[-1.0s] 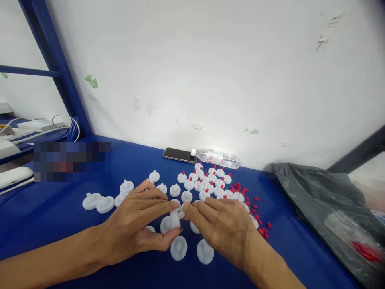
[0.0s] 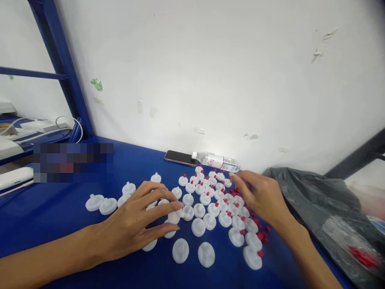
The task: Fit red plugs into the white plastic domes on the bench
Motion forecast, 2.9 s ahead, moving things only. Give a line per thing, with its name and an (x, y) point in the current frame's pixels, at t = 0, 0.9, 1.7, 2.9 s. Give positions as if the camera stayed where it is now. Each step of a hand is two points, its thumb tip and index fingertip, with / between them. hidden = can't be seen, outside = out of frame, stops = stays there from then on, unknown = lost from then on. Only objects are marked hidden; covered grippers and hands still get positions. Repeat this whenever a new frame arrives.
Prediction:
white plastic dome: (174, 215) hidden hidden (163, 219)
white plastic dome: (236, 237) (215, 239) stops
left hand: (173, 220)/(183, 207) (161, 217)/(180, 216) (163, 228)/(182, 219) (167, 223)/(172, 222)
right hand: (234, 177)/(233, 184) (215, 224)/(244, 237) (220, 210)/(237, 231) (284, 164)/(279, 180)

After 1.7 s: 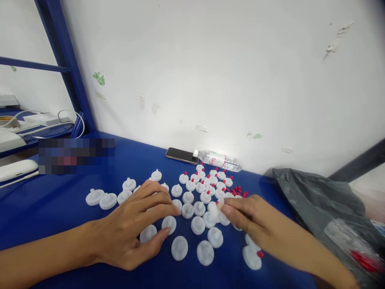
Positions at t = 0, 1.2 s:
left hand: (163, 225)/(183, 217) (167, 220)/(173, 220)
right hand: (222, 210)/(237, 231) (289, 165)/(283, 181)

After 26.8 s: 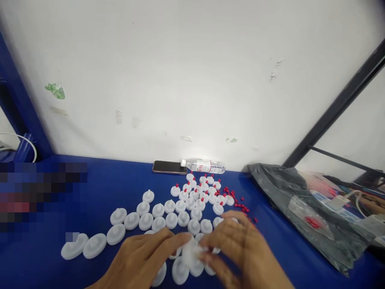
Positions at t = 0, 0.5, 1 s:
white plastic dome: (191, 254) (209, 213) (200, 199)
right hand: (204, 248)/(203, 246) (206, 205)/(217, 211) (204, 196)/(217, 210)

